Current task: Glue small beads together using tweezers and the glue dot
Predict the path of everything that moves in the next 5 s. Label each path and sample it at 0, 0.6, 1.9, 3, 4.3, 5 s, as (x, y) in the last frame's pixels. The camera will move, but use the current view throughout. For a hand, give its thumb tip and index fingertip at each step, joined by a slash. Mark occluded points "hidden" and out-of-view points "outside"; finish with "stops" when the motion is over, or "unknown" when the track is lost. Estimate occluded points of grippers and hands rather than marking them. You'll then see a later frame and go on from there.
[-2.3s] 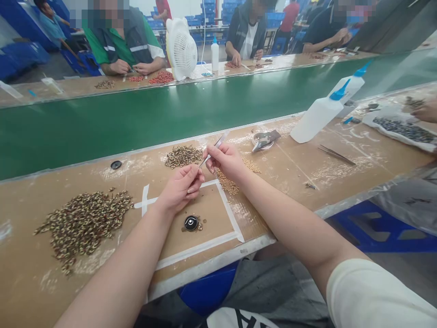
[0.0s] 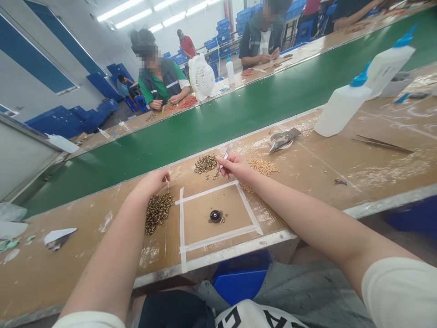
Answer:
metal tweezers: (224, 160) (214, 185) (212, 189) (227, 156) stops
left hand: (166, 184)/(169, 182) (220, 176)/(217, 171) (218, 171)/(211, 166) (220, 171)/(214, 167) (220, 173)/(212, 172) (220, 173)/(210, 173)
right hand: (216, 158)/(218, 168) (206, 194)/(214, 200) (205, 198)/(213, 202) (219, 152)/(224, 162) stops

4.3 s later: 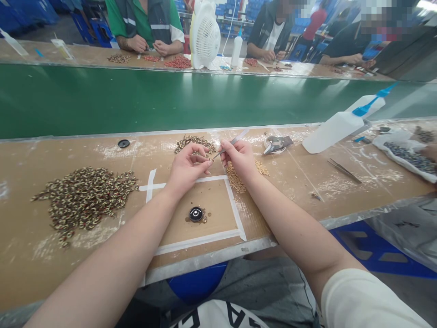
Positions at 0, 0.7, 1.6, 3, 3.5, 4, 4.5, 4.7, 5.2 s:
small bronze bead piece: (211, 160) (212, 161) (212, 161) (200, 151) (217, 157) (212, 157) (212, 157) (212, 157) (212, 161)
left hand: (214, 163)/(204, 159) (214, 163)/(200, 160) (214, 163)/(199, 161) (199, 155)/(198, 149) (212, 153)/(216, 159) (214, 155)/(214, 161) (213, 155)/(210, 161) (215, 156)/(211, 163) (218, 158)/(210, 167)
right hand: (220, 137)/(219, 153) (220, 137)/(220, 152) (221, 137)/(221, 152) (227, 139)/(231, 151) (229, 133)/(222, 147) (220, 144)/(216, 155) (230, 132)/(221, 147) (229, 133)/(218, 147) (230, 134)/(218, 149)

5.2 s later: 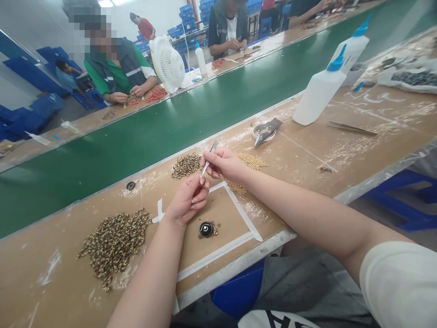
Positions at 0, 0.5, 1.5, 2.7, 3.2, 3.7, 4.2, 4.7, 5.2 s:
metal tweezers: (208, 161) (212, 157) (211, 155) (212, 160) (211, 160) (209, 162) (201, 183) (199, 209) (199, 210)
small bronze bead piece: (200, 179) (200, 175) (202, 173) (141, 213) hidden hidden hidden hidden hidden
small bronze bead piece: hidden hidden hidden hidden hidden (187, 169) (194, 168) (205, 171) (203, 170)
left hand: (203, 174)/(202, 184) (203, 171)/(204, 177) (204, 174)/(207, 181) (140, 217)/(137, 216) (139, 213)/(136, 212) (187, 167)/(186, 171) (195, 170)/(195, 169) (202, 175)/(206, 171) (201, 174)/(203, 169)
right hand: (202, 151)/(203, 166) (199, 158)/(204, 170) (202, 151)/(204, 165) (202, 154)/(205, 168) (201, 153)/(205, 168) (200, 158)/(205, 171) (188, 187)/(201, 196) (189, 225)/(206, 224) (189, 226)/(207, 225)

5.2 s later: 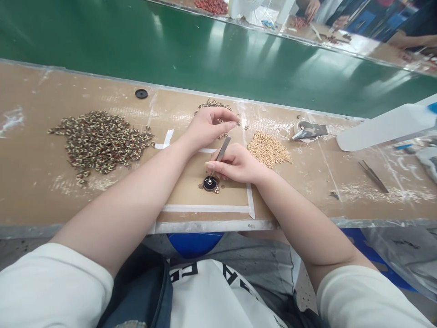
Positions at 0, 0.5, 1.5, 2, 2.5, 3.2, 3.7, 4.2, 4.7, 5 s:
metal tweezers: (220, 159) (220, 159) (315, 100) (299, 106) (291, 104) (265, 111) (257, 117) stops
small bronze bead piece: (238, 123) (238, 124) (234, 125) (239, 124) (244, 123) (240, 134) (240, 130) stops
left hand: (233, 125)/(238, 122) (233, 126)/(239, 123) (236, 123)/(234, 124) (246, 123)/(244, 121) (252, 120)/(236, 121) (247, 133)/(236, 134) (245, 132)/(239, 129) (241, 129)/(237, 126) stops
right hand: (205, 167)/(216, 177) (205, 167)/(214, 177) (326, 73)/(301, 98) (327, 73)/(299, 96) (311, 77)/(284, 99) (277, 89)/(259, 111) (261, 100)/(250, 121) (261, 99)/(252, 119) (260, 99)/(251, 121) (261, 99)/(250, 122)

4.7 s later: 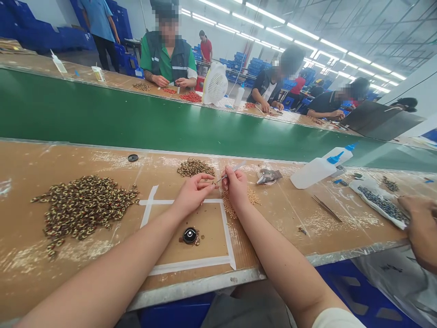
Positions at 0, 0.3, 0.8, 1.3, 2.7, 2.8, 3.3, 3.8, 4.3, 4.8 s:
metal tweezers: (226, 176) (225, 176) (226, 176) (232, 169) (220, 182) (221, 181) (226, 177) stops
left hand: (218, 185)/(214, 180) (218, 185)/(212, 179) (215, 186)/(212, 180) (210, 185)/(208, 180) (208, 186)/(209, 179) (209, 185)/(208, 179) stops
right hand: (226, 164)/(223, 177) (225, 164)/(222, 178) (227, 163)/(224, 176) (224, 165)/(223, 173) (209, 187)/(217, 194) (210, 185)/(218, 193) (217, 181)/(230, 187) (216, 181)/(226, 189) stops

